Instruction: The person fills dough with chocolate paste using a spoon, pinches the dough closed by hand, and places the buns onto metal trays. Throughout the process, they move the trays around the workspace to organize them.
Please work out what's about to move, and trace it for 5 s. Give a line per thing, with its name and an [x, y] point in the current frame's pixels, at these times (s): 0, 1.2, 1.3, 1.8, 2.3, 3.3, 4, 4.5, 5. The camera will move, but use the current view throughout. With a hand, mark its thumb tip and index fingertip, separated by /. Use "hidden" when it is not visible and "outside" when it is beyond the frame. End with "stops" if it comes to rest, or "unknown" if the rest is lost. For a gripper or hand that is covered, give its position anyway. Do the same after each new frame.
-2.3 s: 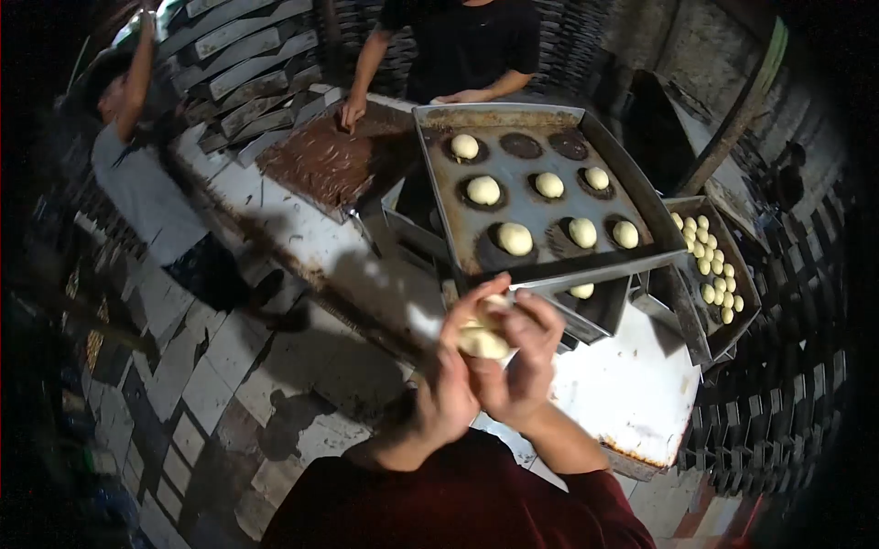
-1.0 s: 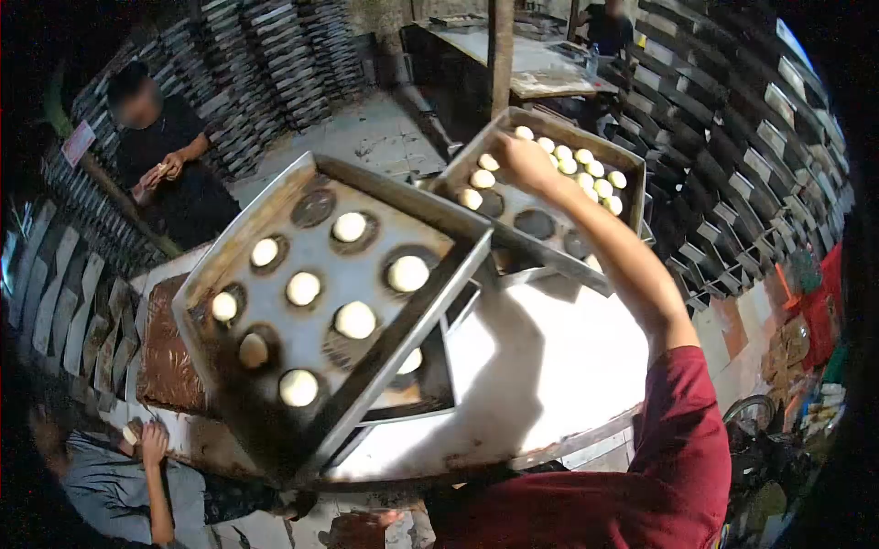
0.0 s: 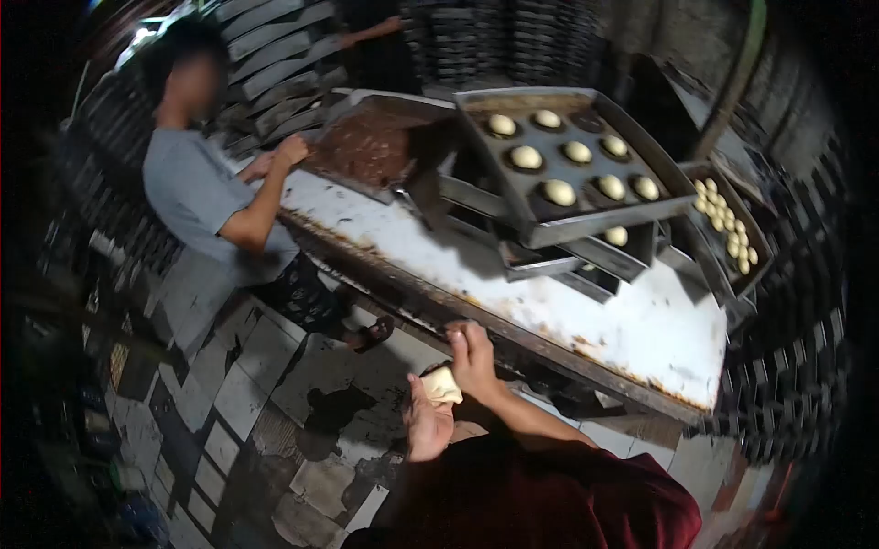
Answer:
metal spoon: [408, 203] [376, 177] [371, 171] [399, 198] [406, 210] stops
pale dough ball: [441, 386] [373, 226] [381, 211] [365, 204] [361, 270] [527, 342] [521, 326] [511, 303] [585, 311]
left hand: [407, 381]/[430, 368] [339, 196]/[352, 196] [345, 180]/[355, 178] [339, 179]/[342, 168] [344, 254]/[344, 239] [544, 333]/[549, 322] [557, 325]/[557, 305] [503, 248]/[517, 237] [620, 273]/[633, 251]
right hand: [449, 341]/[450, 338] [379, 176]/[383, 176] [376, 177]/[375, 167] [401, 206]/[399, 189] [348, 254]/[346, 235] [557, 360]/[569, 356] [561, 326]/[567, 315] [512, 249]/[525, 234] [622, 281]/[634, 272]

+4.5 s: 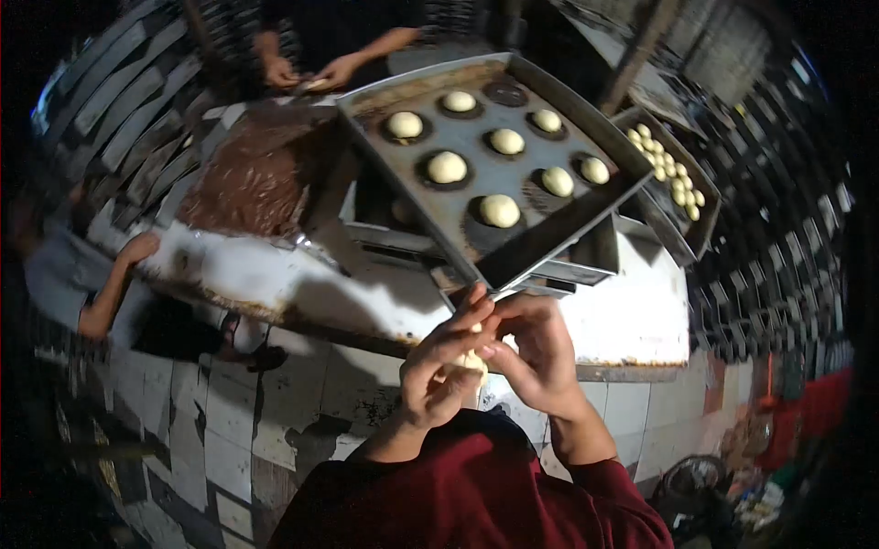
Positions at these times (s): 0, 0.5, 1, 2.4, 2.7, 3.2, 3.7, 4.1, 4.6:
square metal baking tray with nine dark spots: hidden hidden hidden hidden hidden [681, 229] [681, 229] [675, 225] [692, 326]
pale dough ball: [471, 354] [555, 336] [570, 313] [507, 93] stops
left hand: [467, 364]/[481, 340] [615, 356]/[626, 319] [647, 329]/[647, 314] [335, 292]/[396, 244] [568, 416]/[609, 394] [680, 355]/[677, 334] [639, 334]/[638, 316] [657, 331]/[648, 316] [665, 332]/[662, 315]
right hand: [477, 355]/[489, 331] [608, 339]/[620, 324] [645, 320]/[649, 302] [497, 56]/[511, 48] [542, 34]/[536, 30] [669, 414]/[663, 420] [688, 308]/[679, 318] [670, 271]/[671, 268] [705, 381]/[704, 376]

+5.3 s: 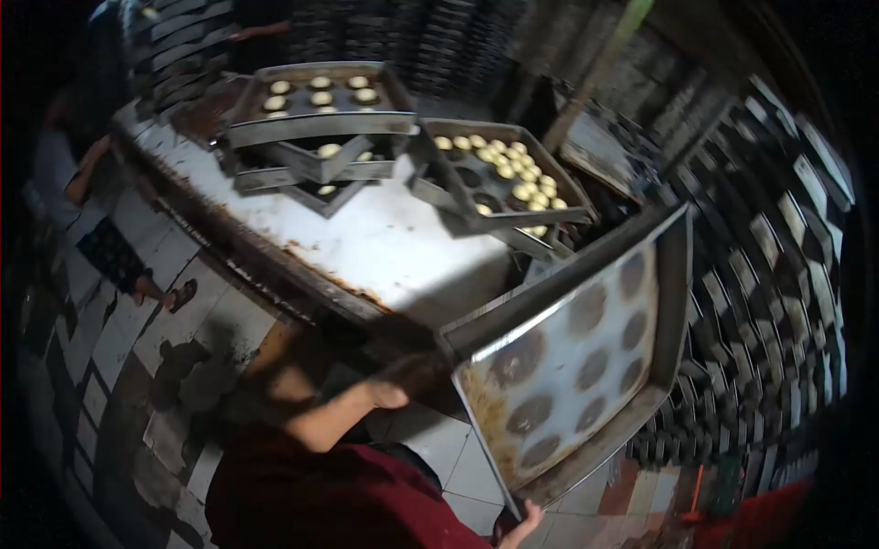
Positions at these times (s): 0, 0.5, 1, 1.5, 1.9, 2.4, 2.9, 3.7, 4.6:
metal spoon: [219, 154] [219, 154] [219, 154] [219, 154] [219, 154] [219, 154] [219, 154] [208, 133] [200, 121]
square metal baking tray with nine dark spots: [577, 360] [329, 78] [313, 91] [320, 86] stops
pale dough ball: [483, 210] [483, 210] [483, 210] [483, 210] [477, 180] [159, 311] [177, 278] [188, 160] [174, 146]
left hand: [424, 365]/[442, 340] [221, 52]/[217, 49] [216, 100]/[218, 103] [287, 174]/[295, 169] [317, 239]/[325, 241] [181, 322]/[190, 312] [180, 276]/[184, 279] [184, 164]/[189, 158] [169, 144]/[177, 144]
right hand: [530, 500]/[533, 494] [361, 137]/[392, 115] [340, 93]/[364, 96] [491, 159]/[495, 159] [478, 186]/[477, 176] [152, 297]/[153, 290] [200, 154]/[209, 145] [195, 136]/[200, 132] [193, 118]/[196, 119]

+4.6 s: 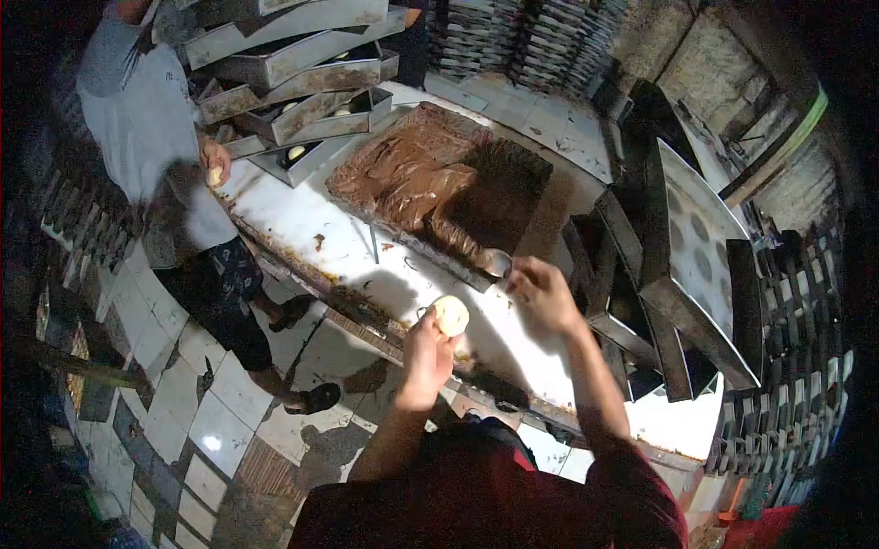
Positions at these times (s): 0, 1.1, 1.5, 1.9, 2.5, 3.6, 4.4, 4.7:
metal spoon: [503, 266] [516, 298] stops
pale dough ball: [449, 316] [551, 482] [614, 495] [678, 503] [671, 513] [694, 462] [733, 418] [766, 284]
left hand: [431, 309]/[445, 304] [547, 485]/[551, 448] [609, 493]/[617, 472] [682, 499]/[684, 488] [671, 514]/[676, 502] [701, 470]/[709, 461] [730, 458]/[732, 400] [718, 430]/[722, 376]
right hand: [515, 279]/[509, 273] [561, 464]/[545, 464] [616, 509]/[626, 502] [676, 515]/[686, 507] [672, 523]/[681, 517] [696, 468]/[698, 459] [722, 442]/[749, 408] [756, 300]/[761, 289]

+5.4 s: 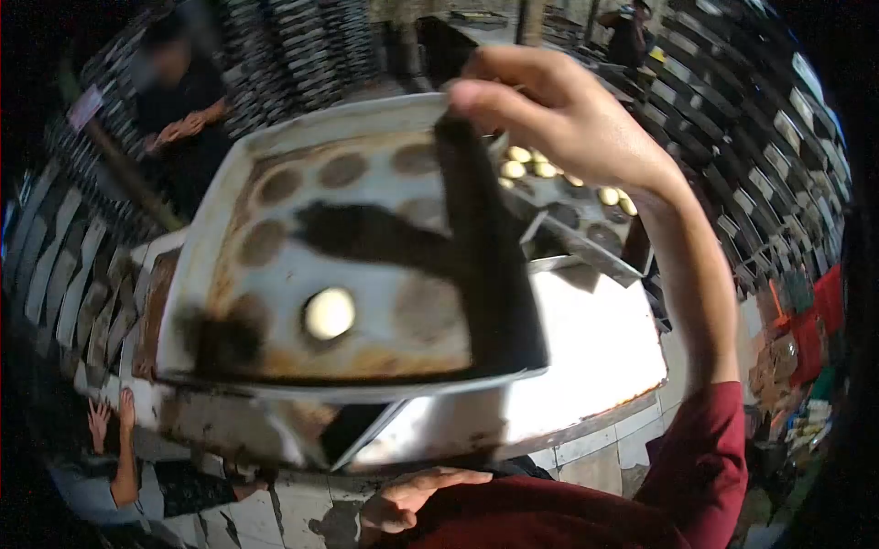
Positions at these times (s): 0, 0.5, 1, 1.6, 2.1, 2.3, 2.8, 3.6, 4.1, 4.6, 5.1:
metal spoon: [240, 388] [240, 388] [240, 388] [240, 388] [226, 380] [208, 382] [198, 383] [241, 382] stops
pale dough ball: hidden [599, 188] [438, 505] [279, 528] [233, 442] [217, 423] [194, 422] [220, 492] outside outside outside
left hand: [427, 512]/[480, 458] [493, 473]/[501, 446] outside/[386, 520] [276, 539]/[281, 524] [230, 445]/[222, 436] [216, 437]/[217, 425] [179, 426]/[188, 416] [209, 500]/[203, 482] outside/[234, 542] outside outside/[466, 545]
right hand: [467, 109]/[480, 122] [594, 195]/[594, 192] [464, 529]/[470, 523] [230, 446]/[232, 429] [226, 402]/[225, 385] [204, 401]/[197, 392] [189, 396]/[190, 393] [193, 470]/[202, 475] outside outside outside

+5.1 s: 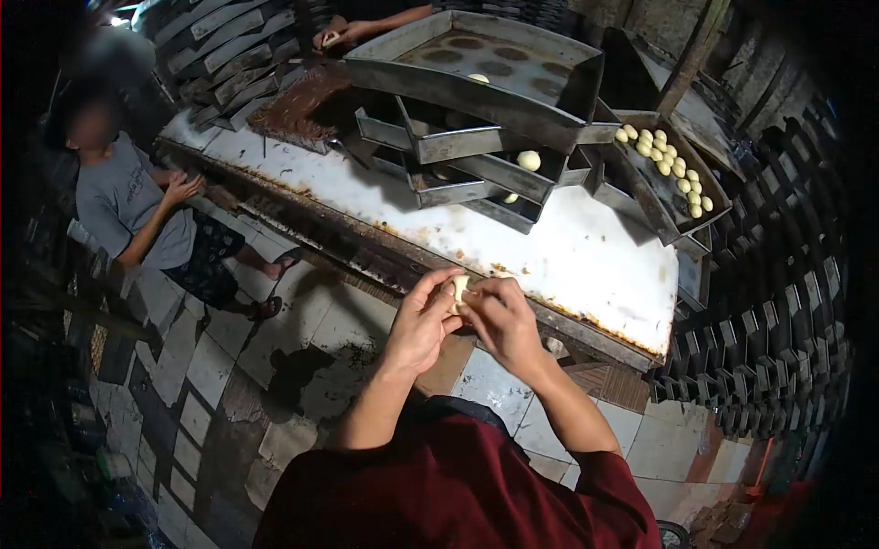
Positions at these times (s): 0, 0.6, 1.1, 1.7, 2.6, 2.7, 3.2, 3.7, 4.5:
pale dough ball: [459, 291] [421, 218] [490, 236] [548, 235] [549, 20] [554, 64] [538, 99] stops
pale dough ball: hidden hidden hidden hidden hidden hidden [661, 103] [687, 194] [337, 282]
left hand: [450, 287]/[460, 270] [413, 222]/[421, 207] [498, 236]/[503, 221] [556, 218]/[563, 213] [421, 91]/[461, 90] [416, 96]/[447, 92] [506, 168]/[551, 165] [539, 254]/[535, 258] [326, 271]/[339, 260]
right hand: [471, 308]/[472, 291] [420, 227]/[430, 223] [503, 241]/[509, 235] [560, 251]/[563, 236] [520, 24]/[538, 9] [528, 69]/[537, 68] [538, 59]/[550, 75] [678, 186]/[675, 178] [342, 274]/[326, 256]

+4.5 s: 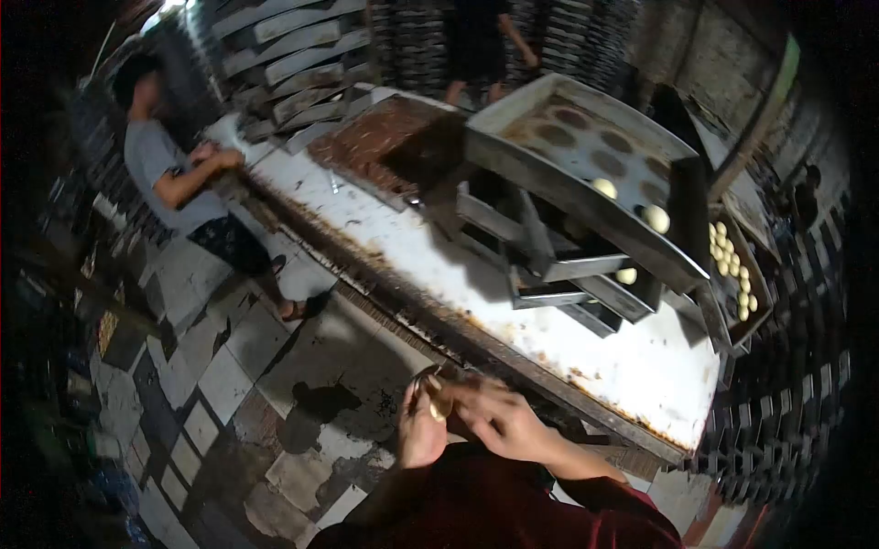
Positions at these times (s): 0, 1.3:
metal spoon: [423, 213] [394, 179]
pale dough ball: [438, 395] [351, 215]
left hand: [428, 384]/[442, 373] [337, 208]/[348, 207]
right hand: [470, 415]/[453, 394] [380, 173]/[384, 172]

